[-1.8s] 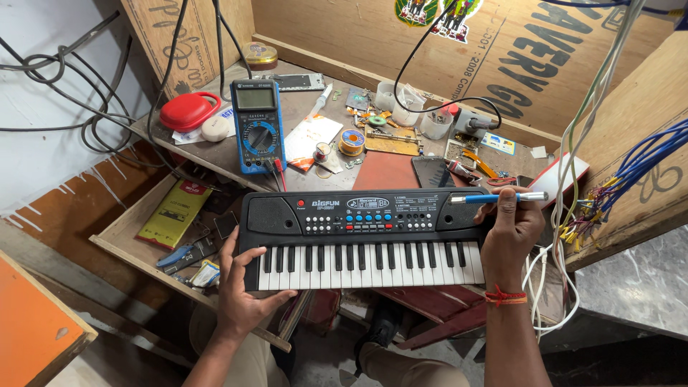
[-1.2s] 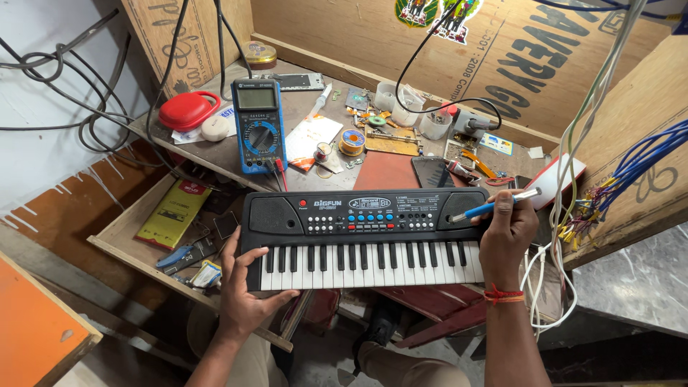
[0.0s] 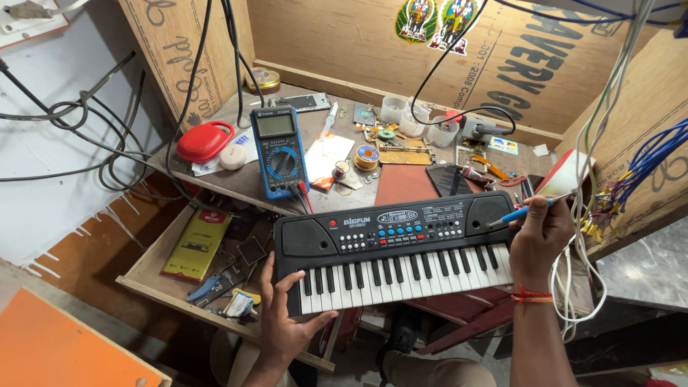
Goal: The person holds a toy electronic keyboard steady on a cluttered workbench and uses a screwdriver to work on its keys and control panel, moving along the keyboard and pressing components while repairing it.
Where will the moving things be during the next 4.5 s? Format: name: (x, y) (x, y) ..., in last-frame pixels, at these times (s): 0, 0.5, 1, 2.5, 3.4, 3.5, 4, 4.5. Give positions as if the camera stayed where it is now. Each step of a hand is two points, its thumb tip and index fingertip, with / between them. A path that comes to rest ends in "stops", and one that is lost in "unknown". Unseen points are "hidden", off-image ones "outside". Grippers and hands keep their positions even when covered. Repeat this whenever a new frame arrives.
blue and silver screwdriver-like tool: (528, 211) (549, 213) (554, 213) (547, 204) (553, 209) (553, 208) (543, 200) (527, 198)
right hand: (539, 194)/(526, 206) (564, 199)/(549, 210) (565, 197)/(556, 208) (556, 193)/(545, 203) (564, 198)/(554, 208) (563, 197)/(552, 207) (549, 192)/(542, 201) (532, 190)/(527, 197)

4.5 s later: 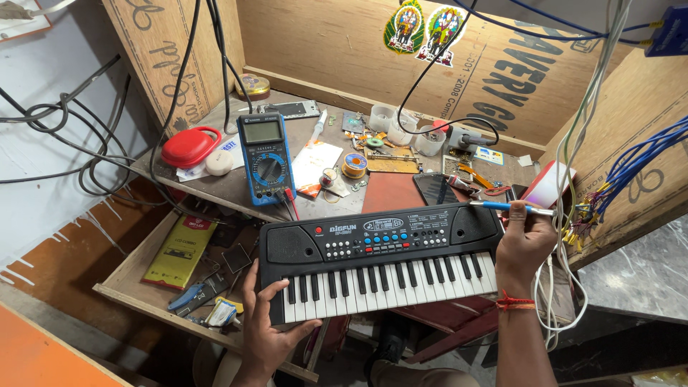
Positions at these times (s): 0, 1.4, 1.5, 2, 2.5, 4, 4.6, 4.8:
black toy electronic keyboard: (383, 263) (400, 255) (401, 255) stops
blue and silver screwdriver-like tool: (512, 207) (347, 209) (334, 209) (287, 215) (297, 216) (311, 206) (304, 221) (298, 220)
left hand: (320, 322)/(283, 278) (332, 316)/(299, 276) (334, 315)/(301, 275) (338, 315)/(303, 272) stops
right hand: (517, 199)/(512, 206) (340, 206)/(347, 208) (327, 207)/(334, 208) (282, 213)/(289, 211) (293, 214)/(298, 213) (298, 208)/(300, 204) (294, 225)/(300, 225) (297, 225)/(298, 219)

